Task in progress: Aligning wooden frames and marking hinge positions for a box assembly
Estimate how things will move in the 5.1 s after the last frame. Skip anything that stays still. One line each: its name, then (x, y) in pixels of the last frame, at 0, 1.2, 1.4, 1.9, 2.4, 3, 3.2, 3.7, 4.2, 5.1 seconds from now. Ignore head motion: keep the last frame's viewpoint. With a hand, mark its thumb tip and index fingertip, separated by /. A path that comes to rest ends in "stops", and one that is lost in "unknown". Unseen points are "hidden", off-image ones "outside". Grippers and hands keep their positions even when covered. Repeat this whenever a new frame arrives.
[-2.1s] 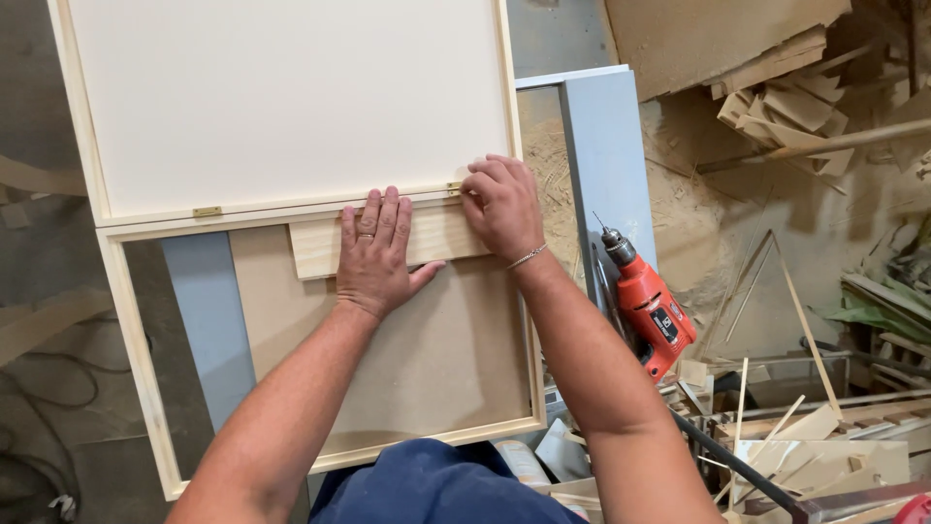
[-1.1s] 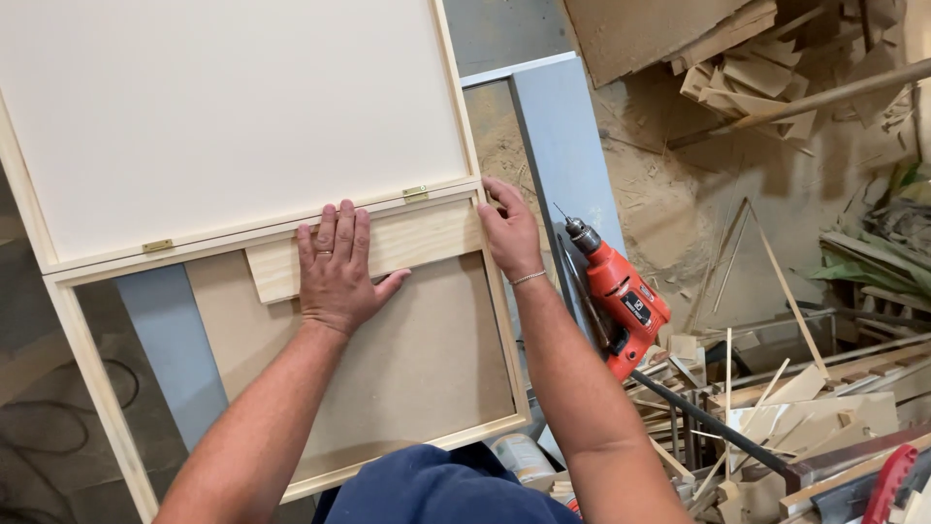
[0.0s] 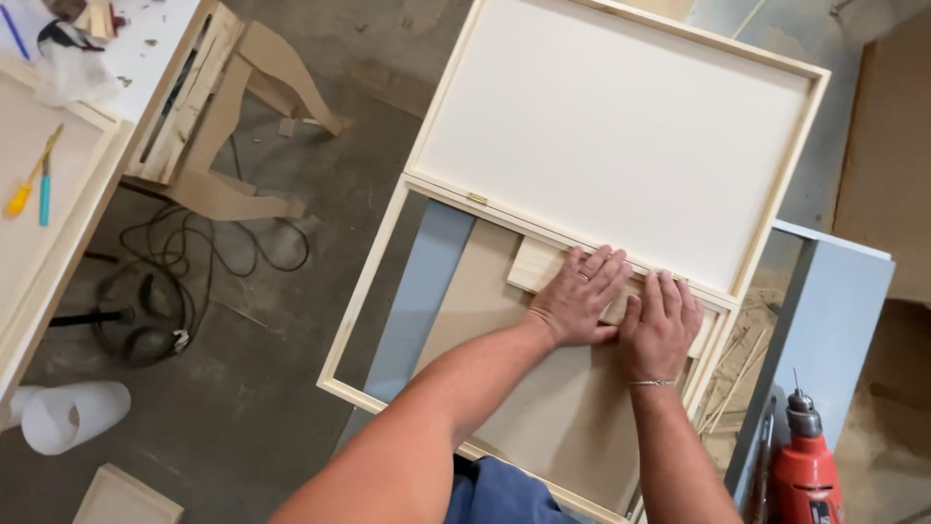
open rectangular wooden frame: (516, 367) (519, 354) (526, 345) (494, 345) (484, 341) (485, 339) (486, 342) (487, 342) (489, 343) (481, 332)
left hand: (613, 335)/(630, 272) (552, 258)/(538, 209) (412, 185)/(392, 163) (401, 182)/(403, 173) (400, 180)/(403, 178) (399, 181)/(403, 179) (399, 181)/(403, 180) (398, 181)/(403, 180) (400, 181)/(403, 179) (607, 264)/(607, 248)
right hand: (629, 296)/(648, 275) (625, 271)/(636, 254) (624, 273)/(637, 256) (620, 272)/(634, 257) (626, 273)/(639, 257) (625, 273)/(637, 257) (625, 274)/(637, 257) (625, 274)/(637, 257) (625, 273)/(638, 256) (624, 275)/(645, 259)

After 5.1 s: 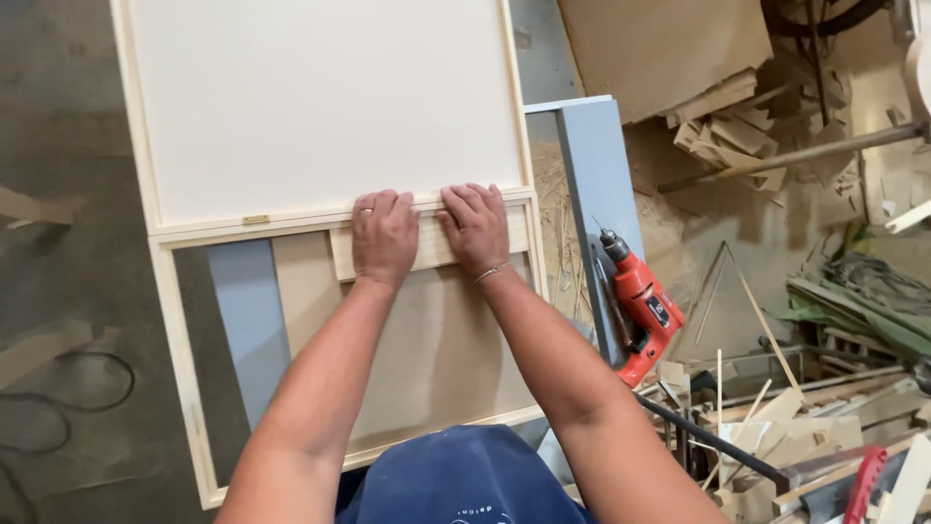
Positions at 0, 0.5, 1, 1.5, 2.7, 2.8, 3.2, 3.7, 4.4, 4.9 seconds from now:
open rectangular wooden frame: (356, 335) (355, 335) (361, 338) (398, 330) (387, 317) (387, 317) (373, 317) (376, 366) (549, 500) (387, 374)
left hand: (418, 212)/(410, 198) (419, 210)/(410, 197) (417, 211)/(408, 196) (411, 233)/(399, 211) outside outside/(140, 510) (230, 443)/(230, 426) outside outside/(206, 514) (176, 470)/(208, 478)
right hand: (438, 214)/(446, 190) (532, 201)/(532, 190) (532, 215)/(539, 199) (460, 341)/(456, 325) (429, 354)/(447, 339) (412, 361)/(435, 349) (353, 475)/(353, 445) (352, 522)/(357, 500) outside (352, 311)/(357, 316)

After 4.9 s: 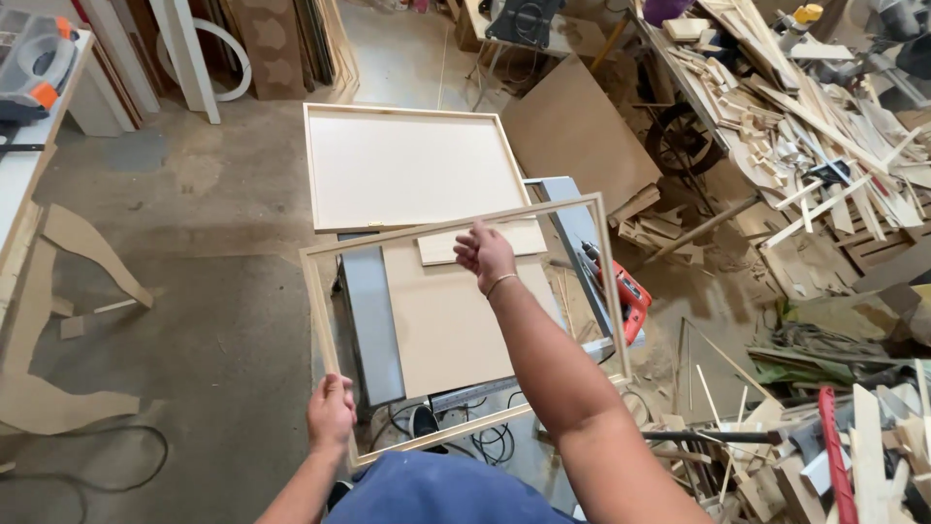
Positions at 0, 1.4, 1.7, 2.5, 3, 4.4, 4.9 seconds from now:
open rectangular wooden frame: (468, 323) (454, 323) (453, 322) (454, 313) (447, 315) stops
left hand: (333, 374)/(351, 387) (328, 336)/(344, 355) (328, 336)/(345, 355) (333, 322)/(350, 342) (328, 325)/(340, 341) (318, 257)/(303, 245) (324, 253)/(312, 242)
right hand: (478, 220)/(476, 231) (526, 202)/(526, 210) (521, 202)/(523, 211) (538, 199)/(534, 205) (538, 223)/(536, 221) stops

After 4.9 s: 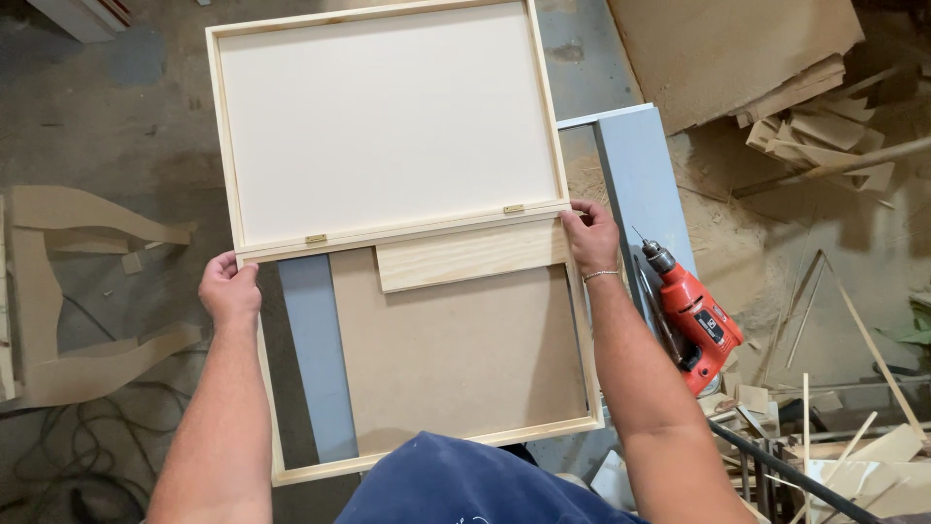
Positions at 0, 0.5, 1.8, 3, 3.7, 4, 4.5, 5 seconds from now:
open rectangular wooden frame: (423, 341) (423, 340) (436, 340) (417, 347) (403, 365) (375, 487) outside outside
left hand: (257, 266)/(239, 252) (254, 266)/(237, 252) (252, 266)/(240, 252) (268, 404)/(284, 409) (233, 433)/(252, 448) (115, 477)/(153, 465) outside outside
right hand: (560, 214)/(567, 202) (565, 215)/(569, 202) (565, 217)/(571, 202) (578, 364)/(594, 349) (585, 380)/(601, 407) outside unknown

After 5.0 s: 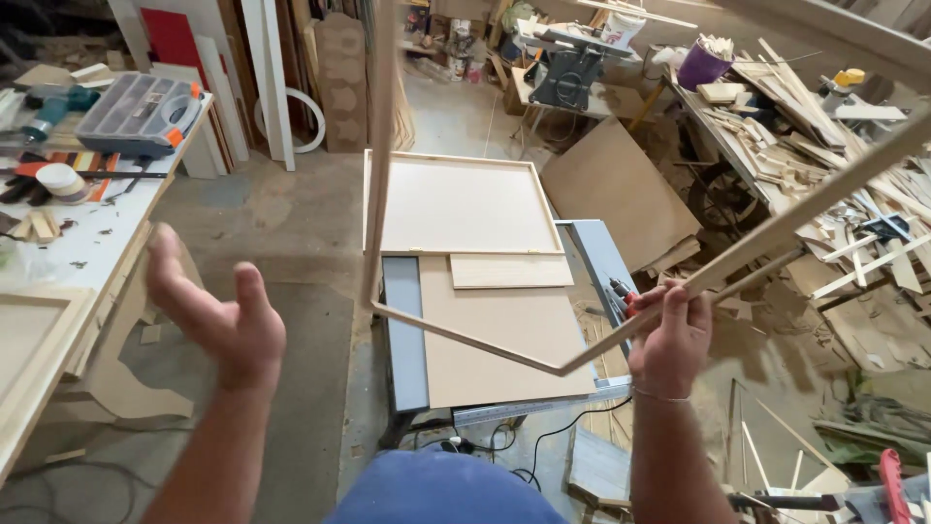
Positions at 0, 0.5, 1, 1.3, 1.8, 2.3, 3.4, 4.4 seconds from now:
open rectangular wooden frame: (596, 146) (478, 280) (474, 332) (475, 329) (456, 342) (481, 335) (473, 324) (477, 332)
left hand: (252, 274)/(175, 243) (343, 383)/(357, 399) (363, 400)/(360, 429) (367, 392)/(368, 417) (350, 388)/(349, 406) (359, 310)/(334, 306) (358, 263)/(355, 261) (354, 253)/(332, 252)
right hand: (675, 286)/(662, 287) (513, 372)/(509, 371) (504, 400)/(507, 415) (506, 401)/(503, 414) (565, 326)/(571, 322) (569, 274)/(577, 266) (564, 252)/(566, 251) (572, 256)/(588, 244)

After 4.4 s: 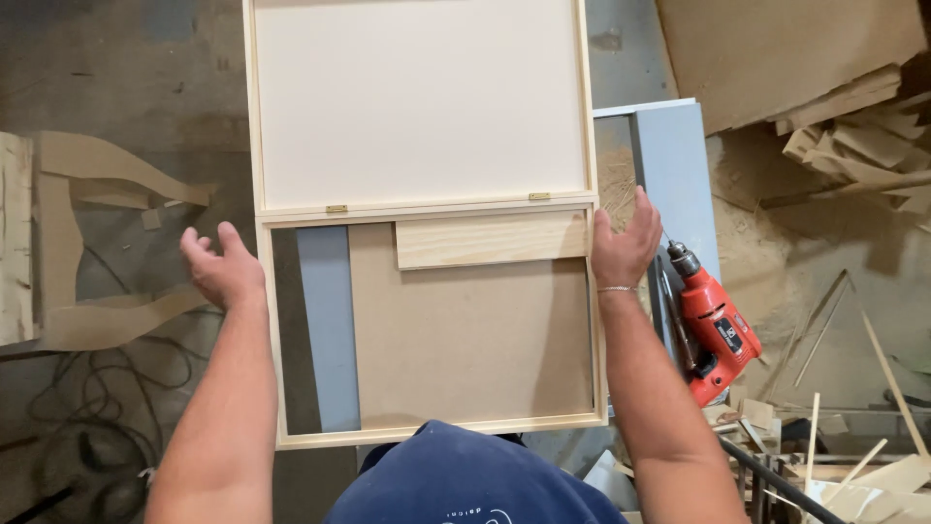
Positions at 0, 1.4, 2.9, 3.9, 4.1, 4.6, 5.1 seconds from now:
left hand: (234, 225)/(200, 227) (384, 337)/(370, 295) stops
right hand: (597, 212)/(633, 191) (473, 339)/(487, 300) stops

